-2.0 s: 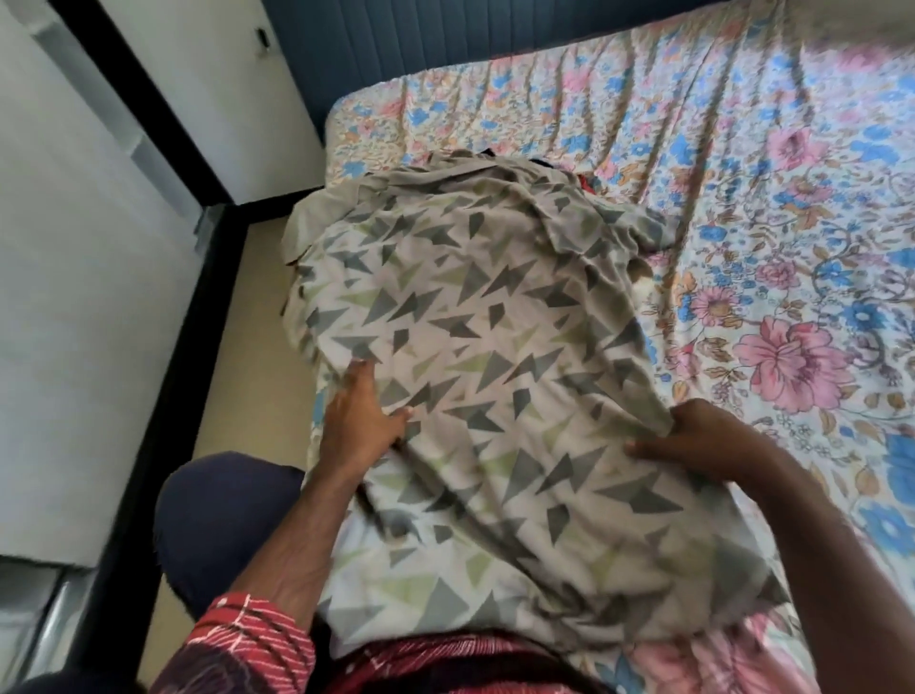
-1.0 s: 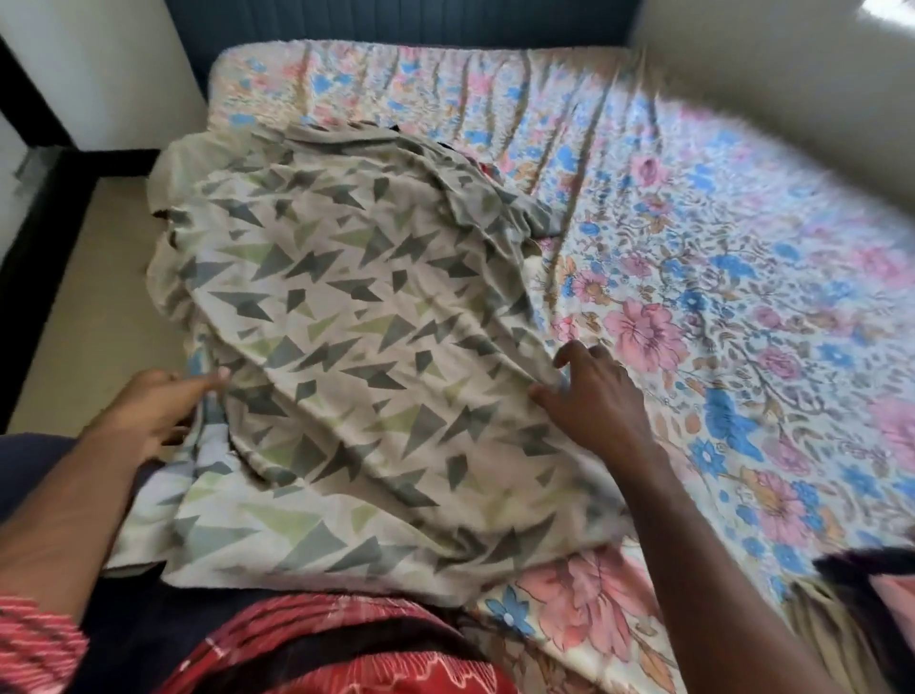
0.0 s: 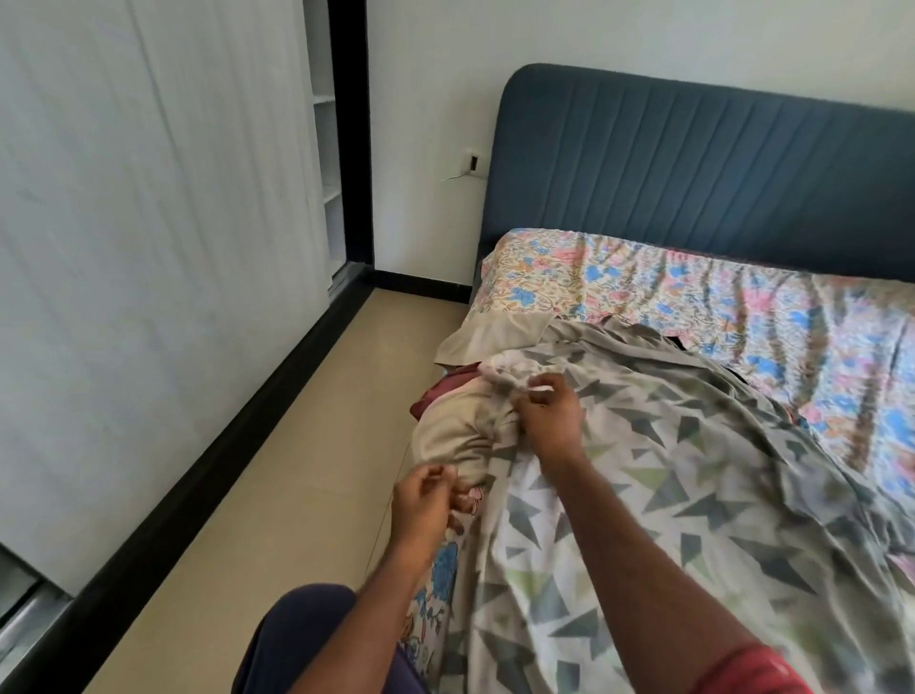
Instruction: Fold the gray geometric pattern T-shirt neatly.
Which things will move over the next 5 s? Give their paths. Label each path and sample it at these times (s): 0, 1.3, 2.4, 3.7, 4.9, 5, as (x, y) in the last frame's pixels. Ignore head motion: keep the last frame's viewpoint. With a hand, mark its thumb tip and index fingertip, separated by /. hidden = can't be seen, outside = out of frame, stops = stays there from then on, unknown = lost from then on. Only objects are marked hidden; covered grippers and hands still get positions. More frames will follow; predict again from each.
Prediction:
gray geometric pattern T-shirt: (672, 515) (650, 494) (646, 494) (697, 532) outside outside
left hand: (451, 467)/(459, 472) (412, 380)/(426, 406) (386, 424)/(380, 391) (573, 560)/(576, 546) outside outside
right hand: (516, 402)/(528, 393) (502, 428)/(496, 425) (493, 434)/(490, 430) (606, 404)/(618, 412) (575, 626)/(605, 524) (591, 622)/(595, 551)

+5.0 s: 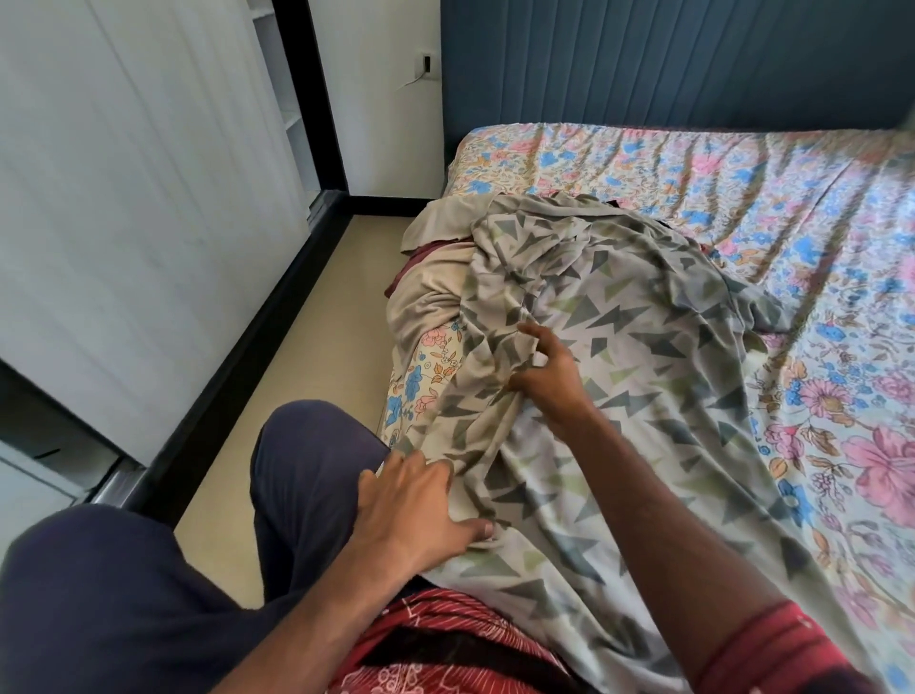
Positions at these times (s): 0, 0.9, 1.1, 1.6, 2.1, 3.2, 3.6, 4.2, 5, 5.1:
gray geometric pattern T-shirt: (622, 408) (591, 421) (610, 442) (609, 414) (611, 367) (564, 342) (555, 340) (570, 386) (562, 419) (562, 419)
left hand: (493, 521)/(441, 484) (431, 501)/(428, 503) (547, 550)/(543, 549) (658, 517)/(634, 504) (735, 391)/(751, 362) (635, 373)/(627, 356) (596, 370)/(595, 363) (630, 415)/(614, 413) (516, 489)/(506, 482) (473, 454)/(482, 453)
right hand: (510, 390)/(512, 345) (467, 411)/(464, 407) (532, 405)/(528, 400) (624, 360)/(619, 354) (764, 316)/(767, 322) (609, 196)/(617, 172) (587, 353)/(596, 351) (628, 497)/(629, 473) (650, 621)/(632, 590) (681, 587)/(645, 564)

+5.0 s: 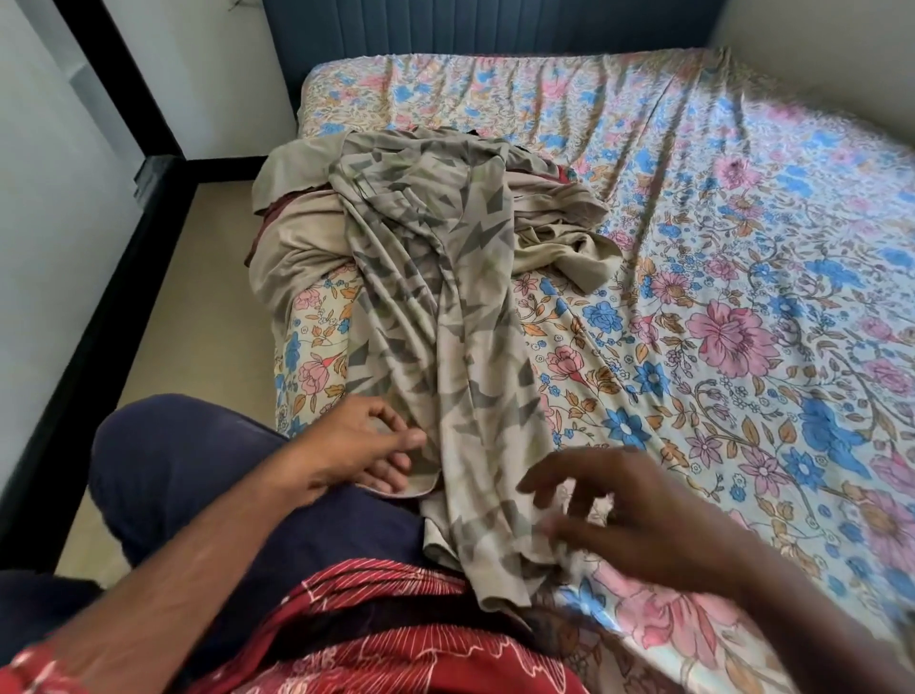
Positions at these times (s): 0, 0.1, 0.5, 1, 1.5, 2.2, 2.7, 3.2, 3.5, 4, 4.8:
gray geometric pattern T-shirt: (443, 351) (443, 351) (443, 356) (431, 296) (433, 292) (432, 287) (430, 285) (430, 277) (439, 338) (441, 304) (463, 284)
left hand: (412, 429)/(401, 425) (363, 406)/(372, 403) (370, 453)/(432, 462) (386, 395)/(402, 389) (358, 352)/(364, 351) (351, 348)/(344, 346) (396, 403)/(389, 369) (352, 388)/(385, 374) (341, 389)/(348, 402) (365, 229)/(367, 228) (435, 239)/(439, 214)
right hand: (541, 510)/(523, 488) (569, 474)/(535, 463) (543, 522)/(477, 499) (512, 378)/(496, 387) (516, 347)/(507, 357) (489, 286)/(501, 300) (507, 399)/(499, 352) (518, 359)/(505, 372) (544, 357)/(546, 389) (496, 205)/(498, 229) (544, 238)/(549, 218)

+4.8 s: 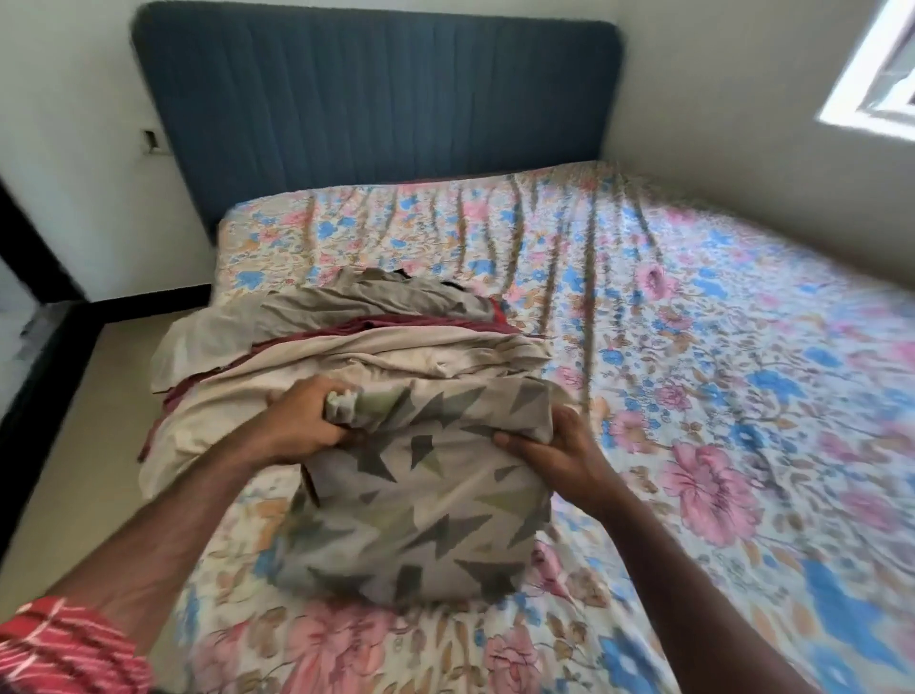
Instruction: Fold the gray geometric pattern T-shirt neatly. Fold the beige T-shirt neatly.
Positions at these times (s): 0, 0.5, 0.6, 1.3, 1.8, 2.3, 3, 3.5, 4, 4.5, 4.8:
gray geometric pattern T-shirt: (426, 486) outside outside outside outside outside outside outside outside outside (878, 441)
left hand: (386, 442)/(388, 412) (754, 390)/(756, 369) (687, 440)/(703, 419) (678, 517)/(675, 517) (776, 527)/(744, 538) (683, 519)/(664, 508) (702, 571)/(689, 580) (706, 549)/(642, 534) (739, 502)/(707, 466) (698, 450)/(675, 464) (571, 421)/(565, 435)
right hand: (513, 434)/(515, 403) outside (766, 644)/(775, 610) (747, 503)/(729, 479) (792, 509)/(784, 479) (743, 502)/(740, 455) (725, 593)/(724, 585) (849, 534)/(895, 555) outside (851, 513)/(878, 507) (601, 440)/(608, 439)

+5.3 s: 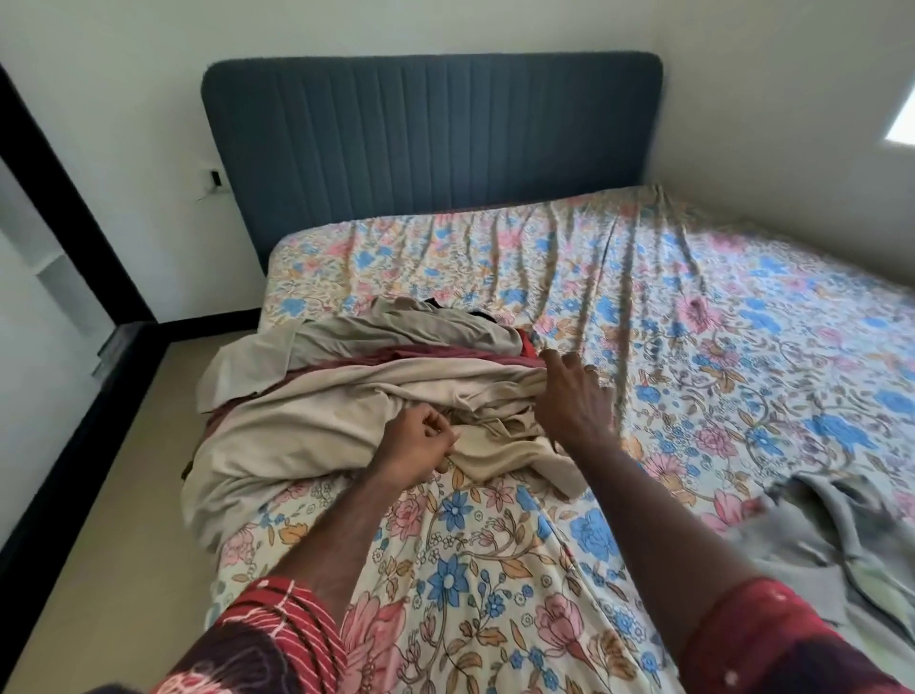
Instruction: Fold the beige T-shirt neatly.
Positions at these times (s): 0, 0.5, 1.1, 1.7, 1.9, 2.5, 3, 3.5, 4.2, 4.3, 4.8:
beige T-shirt: (343, 422) (342, 412) (347, 374) (232, 340) (226, 361) (126, 203) (93, 164) outside (341, 318) (362, 433) (373, 456)
left hand: (453, 430)/(444, 431) (438, 376)/(433, 355) (397, 297)/(384, 270) (136, 140)/(147, 148) (32, 168)/(2, 143) outside outside unknown
right hand: (553, 396)/(545, 362) (490, 260)/(489, 287) (352, 197)/(425, 217) (395, 274)/(403, 265) (363, 228)/(365, 208) outside outside unknown

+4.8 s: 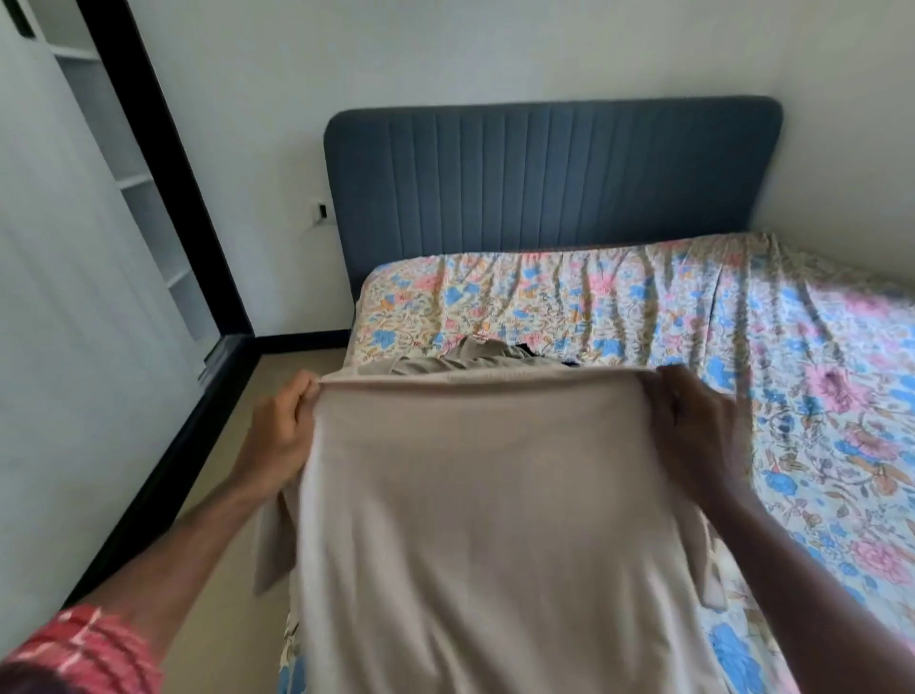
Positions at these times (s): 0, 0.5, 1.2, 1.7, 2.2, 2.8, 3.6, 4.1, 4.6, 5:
beige T-shirt: (493, 537) (495, 551) (496, 560) (499, 577) (518, 626) (492, 647) outside outside outside outside
left hand: (315, 381)/(319, 398) (379, 423)/(368, 437) unknown
right hand: (657, 372)/(658, 392) (587, 423)/(602, 435) (676, 399)/(678, 432) (717, 490)/(721, 504) (731, 512)/(756, 495) outside/(715, 648) outside outside outside outside

